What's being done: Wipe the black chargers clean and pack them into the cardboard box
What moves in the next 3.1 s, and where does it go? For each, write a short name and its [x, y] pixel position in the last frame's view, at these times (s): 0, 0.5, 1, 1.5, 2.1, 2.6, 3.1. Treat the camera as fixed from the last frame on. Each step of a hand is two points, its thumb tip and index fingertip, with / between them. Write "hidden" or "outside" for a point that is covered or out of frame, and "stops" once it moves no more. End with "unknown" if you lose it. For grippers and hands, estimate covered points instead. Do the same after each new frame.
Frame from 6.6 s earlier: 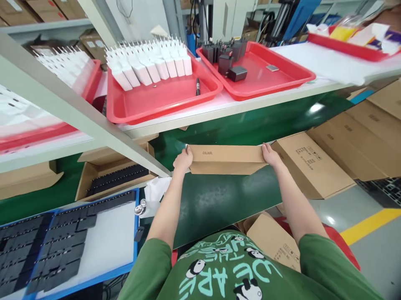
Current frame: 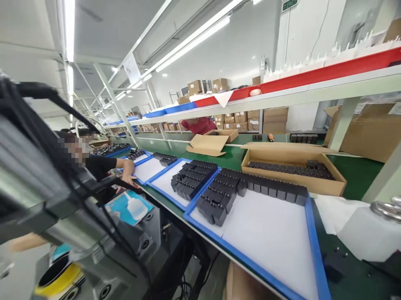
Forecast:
row of black chargers: [211, 211] [211, 211] [210, 212] [211, 211] [203, 209] [240, 228] outside

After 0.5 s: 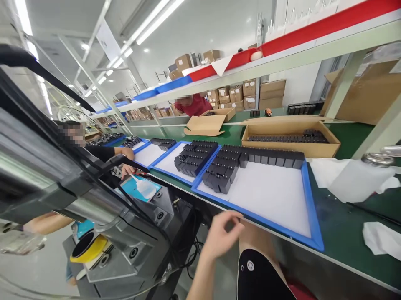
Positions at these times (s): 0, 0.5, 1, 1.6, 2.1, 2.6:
row of black chargers: [216, 182] [217, 185] [217, 184] [210, 182] [247, 190] [390, 264]
left hand: [244, 226]/[242, 221] [217, 191]/[206, 167] [217, 196]/[215, 174] [211, 188]/[213, 177] [241, 195]/[242, 181] [353, 254]/[367, 236]

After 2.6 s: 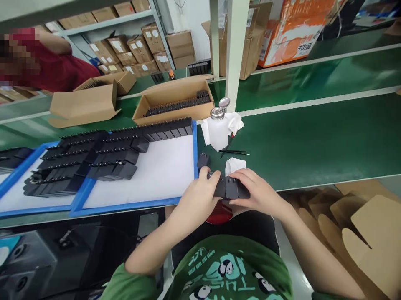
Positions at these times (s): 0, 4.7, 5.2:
black charger: [204, 162] [213, 154] [279, 112]
right hand: [230, 201]/[228, 178] [208, 162]/[212, 151] [278, 116]/[276, 107]

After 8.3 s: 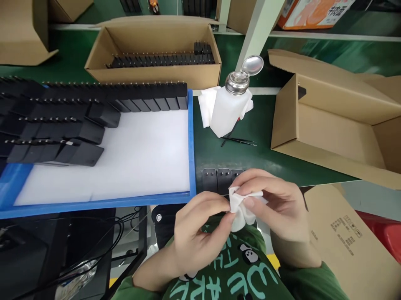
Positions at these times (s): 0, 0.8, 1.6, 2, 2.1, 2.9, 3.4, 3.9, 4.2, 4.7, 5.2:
black charger: [253, 184] [253, 184] [253, 184] [253, 184] [253, 184] [253, 184] [253, 184] [253, 184] [253, 184] [254, 174] [253, 172]
white wiping cloth: [243, 207] [261, 71] [249, 72] [249, 74] [252, 94] [219, 161] [236, 162] [254, 163] [281, 155] [278, 169] [255, 161]
left hand: [229, 214]/[237, 210] [186, 185]/[190, 182] [217, 206]/[223, 203] [238, 198]/[245, 193] [238, 197]/[243, 193] [240, 194]/[242, 192] [241, 194]/[242, 190] [238, 196]/[244, 190] [242, 202]/[247, 194] [258, 197]/[264, 191] [256, 194]/[262, 188]
right hand: [242, 202]/[239, 200] [267, 78]/[251, 79] [255, 77]/[237, 95] [263, 76]/[237, 85] [254, 98]/[232, 94] [223, 167]/[216, 176] [242, 169]/[230, 177] [259, 169]/[247, 176] [281, 164]/[273, 157] [274, 174]/[270, 166] [261, 165]/[250, 172]

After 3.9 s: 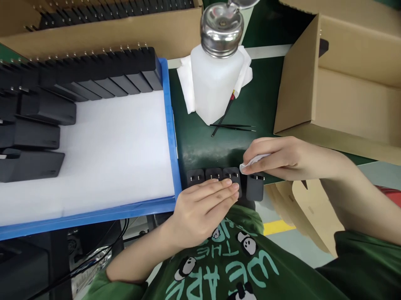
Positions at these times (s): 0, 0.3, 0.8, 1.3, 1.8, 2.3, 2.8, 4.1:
black charger: [255, 186] [255, 186] [253, 174] [252, 171] [252, 171] [252, 183] [249, 183] [205, 277]
white wiping cloth: [253, 162] [291, 154] [282, 167] [252, 159] [266, 164] [262, 174] [273, 204] [280, 171]
left hand: [233, 201]/[239, 196] [238, 209]/[244, 200] [256, 203]/[265, 193] [254, 197]/[263, 190] [253, 199]/[262, 191] [243, 185]/[257, 153] [244, 186]/[255, 155] unknown
right hand: [259, 168]/[243, 178] [288, 161]/[280, 157] [277, 171]/[273, 164] [261, 162]/[248, 173] [269, 169]/[254, 166] [264, 174]/[255, 167] [279, 203]/[271, 199] [277, 166]/[273, 162]

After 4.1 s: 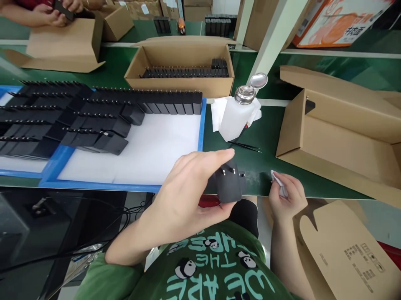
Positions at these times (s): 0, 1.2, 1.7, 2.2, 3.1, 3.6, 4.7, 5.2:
row of black chargers: [226, 178] [226, 178] [226, 178] [226, 178] [232, 182] [233, 183] [229, 180] [230, 180]
black charger: [229, 183] [184, 46] [208, 66] hidden hidden hidden hidden hidden
white wiping cloth: [279, 183] hidden hidden [276, 182] [247, 175] [247, 192] [249, 189] [233, 179]
left hand: [224, 192]/[238, 153] [190, 45]/[184, 34] [217, 59]/[214, 59] [223, 18]/[221, 26] [237, 191]/[237, 171] [237, 188]/[238, 173] [232, 193]/[234, 162] [233, 186]/[236, 170]

